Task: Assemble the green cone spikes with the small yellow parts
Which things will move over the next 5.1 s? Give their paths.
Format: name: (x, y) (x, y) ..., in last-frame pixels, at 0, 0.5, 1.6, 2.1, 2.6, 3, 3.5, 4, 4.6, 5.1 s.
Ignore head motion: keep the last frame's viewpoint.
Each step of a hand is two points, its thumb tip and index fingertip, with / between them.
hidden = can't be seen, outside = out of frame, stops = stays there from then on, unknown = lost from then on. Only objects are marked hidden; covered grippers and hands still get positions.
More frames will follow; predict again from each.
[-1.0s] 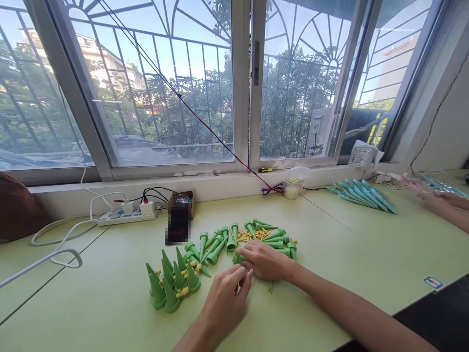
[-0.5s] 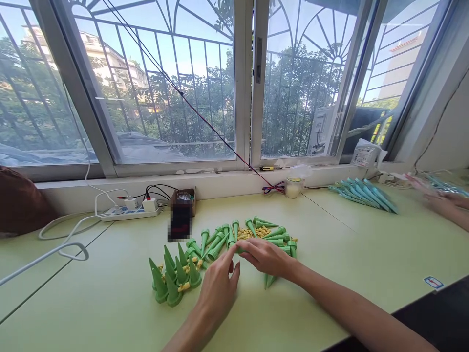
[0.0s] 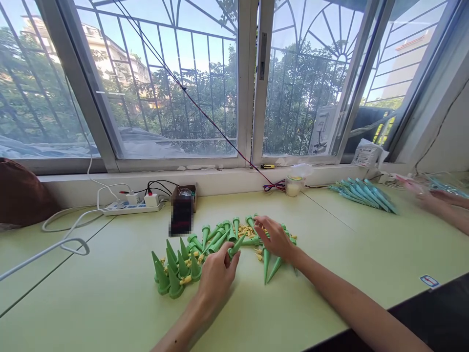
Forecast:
left hand: (238, 252)/(237, 250) (244, 256)/(238, 266) (239, 257)/(239, 265) (242, 255)/(244, 257) (243, 253)/(245, 258) (244, 253)/(245, 256) (244, 254)/(246, 254) (246, 254)/(246, 256) (245, 252)/(244, 254) (244, 256)/(247, 257)
right hand: (257, 229)/(252, 223) (260, 230)/(257, 232) (246, 250)/(235, 250) (244, 251)/(243, 255) (246, 250)/(242, 254) (247, 248)/(242, 252) (247, 246)/(244, 252) (248, 248)/(246, 252) (247, 245)/(247, 251) (246, 245)/(250, 252)

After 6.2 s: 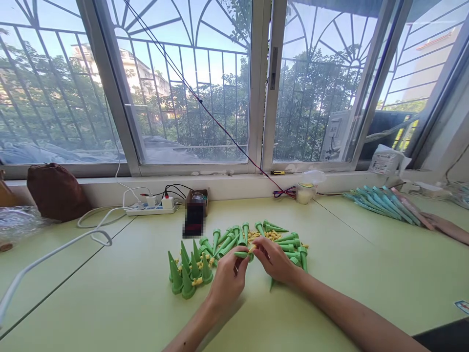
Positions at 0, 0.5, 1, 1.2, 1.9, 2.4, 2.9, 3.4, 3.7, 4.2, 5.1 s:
left hand: (249, 256)/(253, 255) (248, 258)/(253, 257) (249, 261)/(255, 259) (249, 260)/(256, 258) (254, 259)/(254, 265) (254, 266)/(260, 267) (255, 261)/(253, 270) (258, 259)/(253, 266) stops
right hand: (255, 250)/(253, 250) (255, 251)/(257, 259) (254, 254)/(265, 263) (253, 255)/(266, 264) (252, 257)/(258, 264) (253, 256)/(263, 269) (253, 255)/(263, 266) (253, 257)/(263, 267) stops

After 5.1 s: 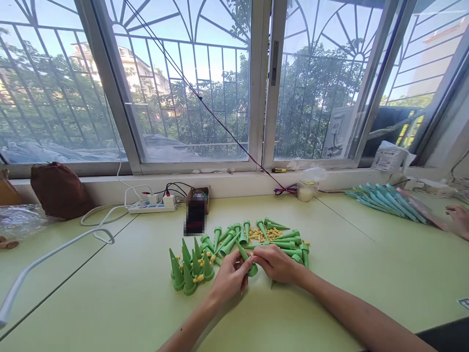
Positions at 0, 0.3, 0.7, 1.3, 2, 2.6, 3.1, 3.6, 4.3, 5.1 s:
small yellow valve: hidden hidden (250, 251) (250, 248) (250, 251) (252, 252) (254, 251) (256, 262) stops
left hand: (257, 257)/(252, 262) (255, 256)/(253, 262) (249, 252)/(253, 251) (248, 253)/(254, 250) (248, 256)/(256, 254) (250, 256)/(256, 257) (252, 256)/(252, 261) (255, 266)/(248, 276) stops
right hand: (253, 257)/(263, 266) (253, 256)/(262, 265) (254, 252)/(251, 254) (255, 252)/(251, 254) (259, 252)/(254, 259) (261, 252)/(255, 260) (259, 245)/(255, 244) (270, 231)/(269, 234) (274, 236)/(266, 236) (273, 237)/(269, 237)

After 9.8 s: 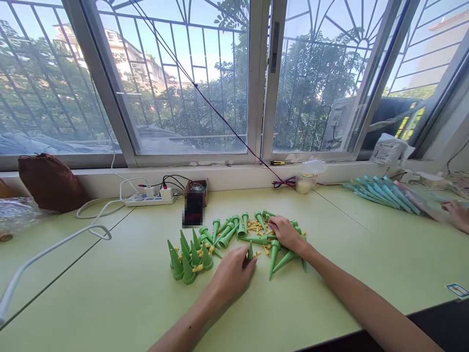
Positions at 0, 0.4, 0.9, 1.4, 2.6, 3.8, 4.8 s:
right hand: (270, 223)/(268, 229) (269, 219)/(268, 225) (263, 225)/(259, 229) (258, 232)/(256, 238) stops

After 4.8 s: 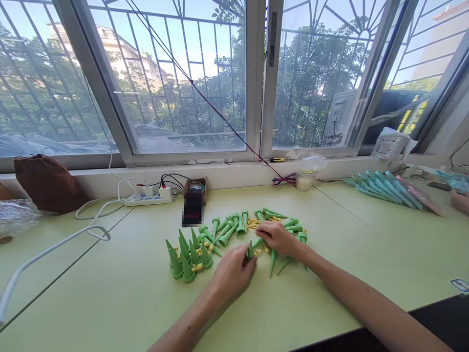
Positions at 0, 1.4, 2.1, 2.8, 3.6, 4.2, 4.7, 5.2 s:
green cone spike: (250, 252) (251, 252) (249, 251) (244, 244) stops
small yellow plastic part: hidden hidden (255, 230) (253, 235) (250, 240) stops
left hand: (252, 257)/(249, 265) (253, 257)/(248, 264) (253, 254)/(250, 261) (251, 246)/(250, 253) (249, 245)/(250, 243) (248, 247)/(253, 249) (253, 246)/(251, 249) (254, 247)/(250, 250)
right hand: (257, 232)/(256, 238) (257, 233)/(256, 238) (257, 231)/(256, 236) (251, 243)/(249, 248) (253, 239)/(254, 246) (253, 240)/(259, 251) stops

